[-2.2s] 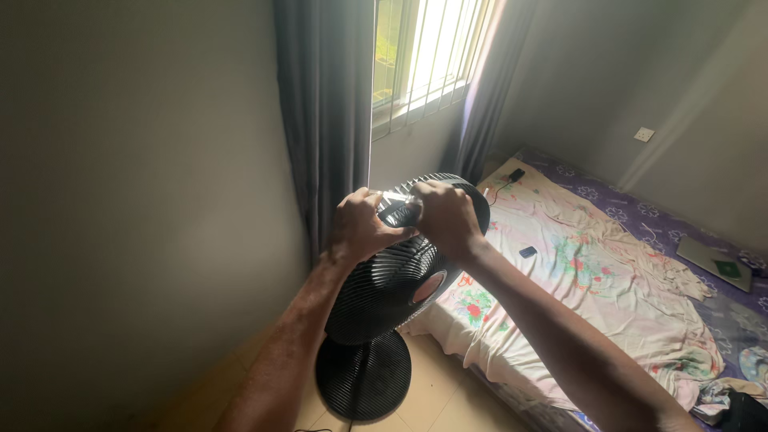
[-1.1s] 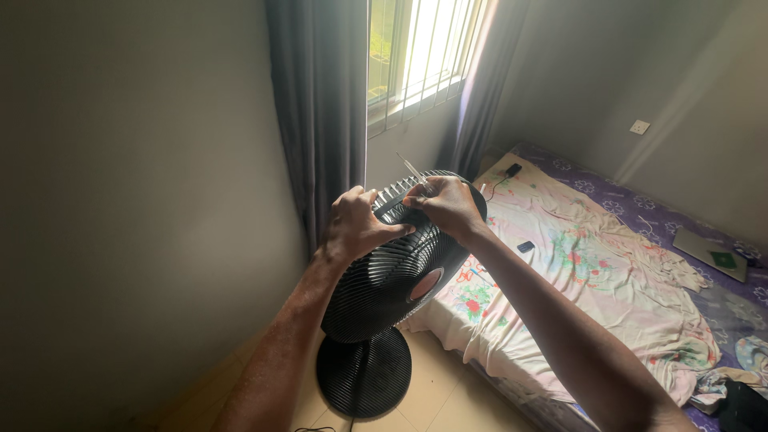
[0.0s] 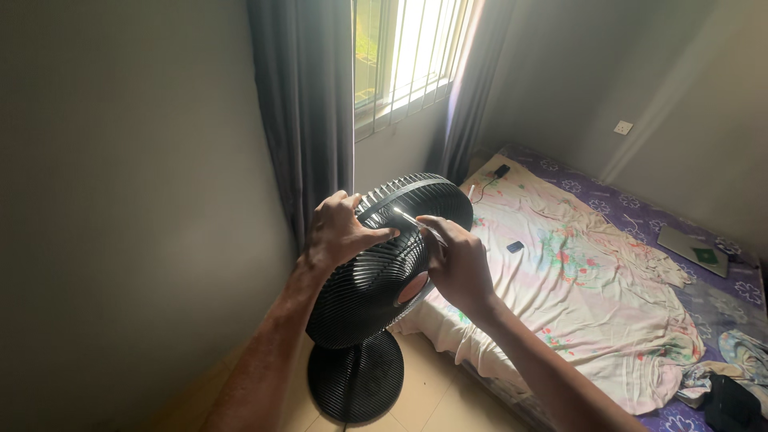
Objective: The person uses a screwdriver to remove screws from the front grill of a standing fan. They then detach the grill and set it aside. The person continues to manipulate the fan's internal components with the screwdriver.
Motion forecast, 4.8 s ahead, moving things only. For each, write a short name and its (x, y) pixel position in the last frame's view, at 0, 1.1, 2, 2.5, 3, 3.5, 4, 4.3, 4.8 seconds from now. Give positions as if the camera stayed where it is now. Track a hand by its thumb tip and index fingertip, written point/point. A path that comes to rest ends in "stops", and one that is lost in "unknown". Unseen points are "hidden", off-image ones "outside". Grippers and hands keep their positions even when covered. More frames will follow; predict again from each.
right hand: (425, 232)/(421, 218) (416, 230)/(413, 216) (418, 247)/(409, 215) (414, 239)/(410, 213) (416, 239)/(408, 214) (416, 241)/(409, 215) (417, 245)/(407, 214) (411, 235)/(408, 217) (411, 224)/(410, 224)

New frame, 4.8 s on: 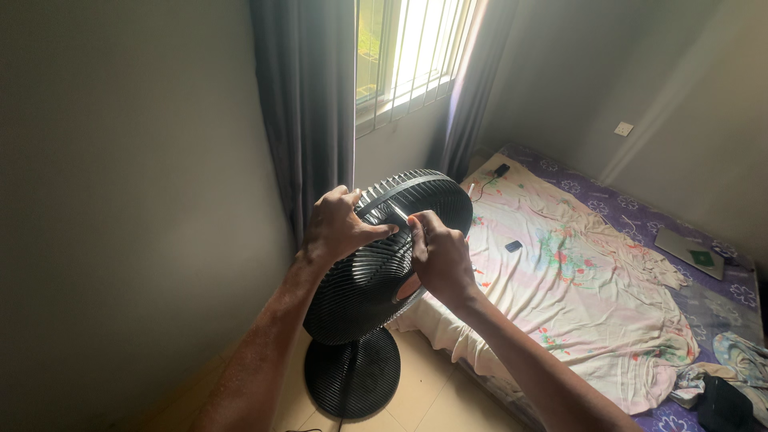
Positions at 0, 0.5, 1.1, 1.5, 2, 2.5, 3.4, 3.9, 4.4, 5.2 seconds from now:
left hand: (396, 234)/(359, 214) (404, 240)/(355, 202) (412, 234)/(368, 201) (413, 232)/(366, 202) (413, 231)/(366, 206) (416, 233)/(363, 214) (421, 229)/(364, 208) (408, 235)/(385, 226) (418, 224)/(368, 207) (419, 226)/(371, 214)

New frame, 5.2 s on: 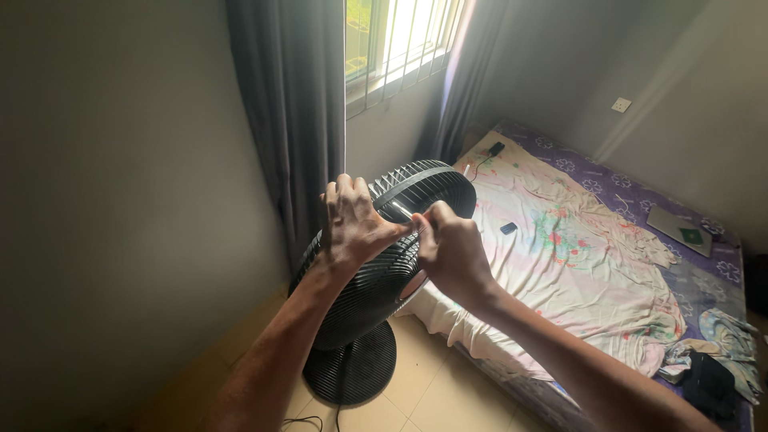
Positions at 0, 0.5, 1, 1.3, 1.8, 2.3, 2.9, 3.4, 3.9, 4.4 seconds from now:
left hand: (423, 225)/(368, 212) (416, 226)/(364, 204) (417, 225)/(361, 193) (419, 223)/(364, 200) stops
right hand: (420, 222)/(426, 228) (420, 236)/(426, 229) (417, 220)/(431, 213) (412, 220)/(425, 220) (412, 227)/(422, 229) (416, 218)/(427, 214) (426, 227)/(431, 223) (424, 235)/(425, 225) (412, 220)/(429, 217) (416, 208)/(408, 227)

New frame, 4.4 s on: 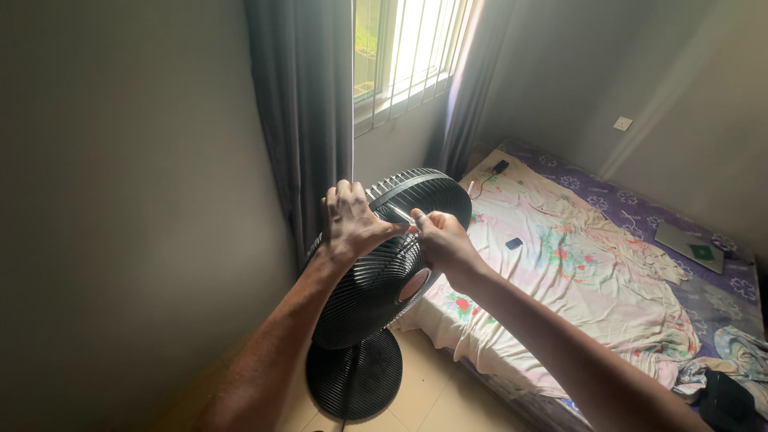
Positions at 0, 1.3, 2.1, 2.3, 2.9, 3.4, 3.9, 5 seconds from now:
black standing fan: (377, 277) (371, 280) (377, 273) (378, 267) (388, 255) (371, 245) (357, 252) (358, 244)
small clear-handled screwdriver: (403, 216) (398, 213) (403, 211) (408, 208) (400, 220) (457, 203) (404, 178) (398, 166)
left hand: (410, 230)/(365, 207) (414, 229)/(362, 210) (409, 224)/(367, 201) (391, 227)/(371, 210) (411, 231)/(371, 205) (409, 242)/(363, 212) (370, 223)/(357, 204) (370, 217)/(352, 207)
right hand: (414, 210)/(407, 229) (413, 223)/(415, 231) (408, 222)/(418, 223) (410, 218)/(419, 218) (414, 233)/(418, 237) (441, 215)/(439, 211) (409, 218)/(407, 189) (394, 200)/(398, 170)

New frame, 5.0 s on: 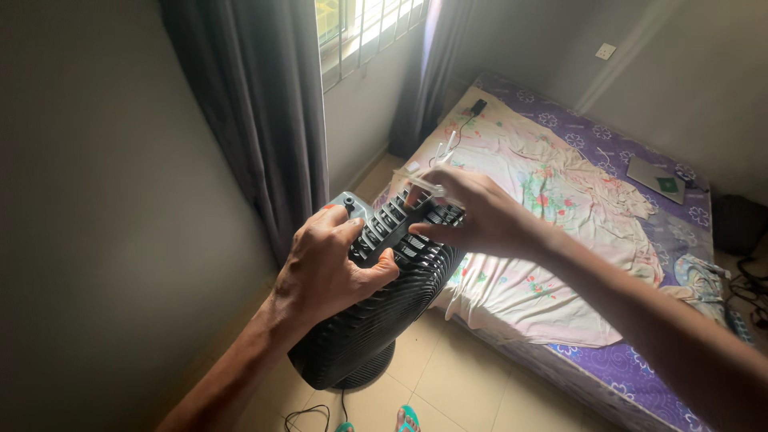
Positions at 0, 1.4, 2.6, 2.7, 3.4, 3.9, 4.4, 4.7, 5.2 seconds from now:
small clear-handled screwdriver: (421, 184) (435, 262) (426, 255) (428, 255) (425, 250) stops
left hand: (386, 255)/(358, 237) (435, 270)/(379, 227) (423, 260)/(374, 235) (419, 258)/(374, 234) (419, 256)/(374, 230) (432, 260)/(373, 228) (431, 267)/(368, 234) (432, 259)/(368, 233) (430, 265)/(369, 235)
right hand: (419, 231)/(420, 188) (461, 293)/(453, 261) (440, 279)/(451, 276) (444, 270)/(447, 268) (444, 267)/(437, 285) (428, 264)/(450, 268) (427, 269)/(440, 267) (435, 257)/(437, 269) (427, 268)/(437, 265)

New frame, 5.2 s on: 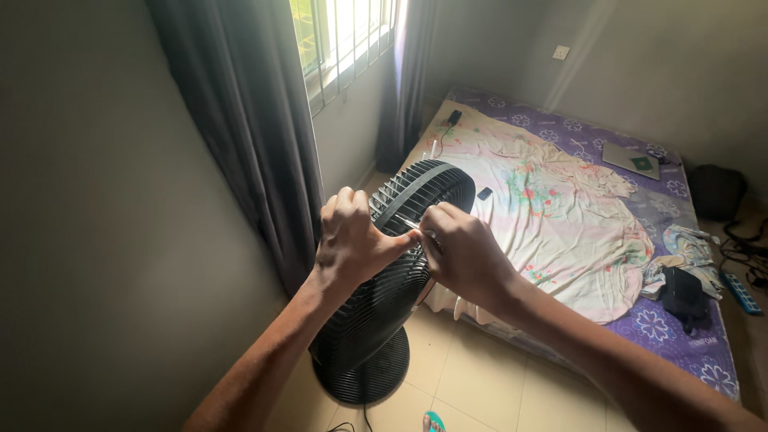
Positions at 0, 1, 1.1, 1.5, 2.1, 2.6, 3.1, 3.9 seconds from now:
black standing fan: (384, 288) (383, 267) stops
small clear-handled screwdriver: (412, 224) (567, 221) (588, 231) (598, 252) (531, 215) (522, 205) (509, 209) (465, 193)
left hand: (422, 237)/(366, 219) (433, 231)/(451, 235) (477, 251)/(491, 254) (545, 261)/(556, 248) (529, 233)/(518, 189) (543, 231)/(545, 180) (520, 230)/(521, 202) (467, 239)/(468, 240)
right hand: (420, 236)/(427, 233) (546, 231)/(556, 236) (565, 249)/(577, 253) (589, 266)/(581, 253) (530, 226)/(519, 227) (521, 217)/(515, 223) (508, 222)/(511, 227) (458, 207)/(454, 204)

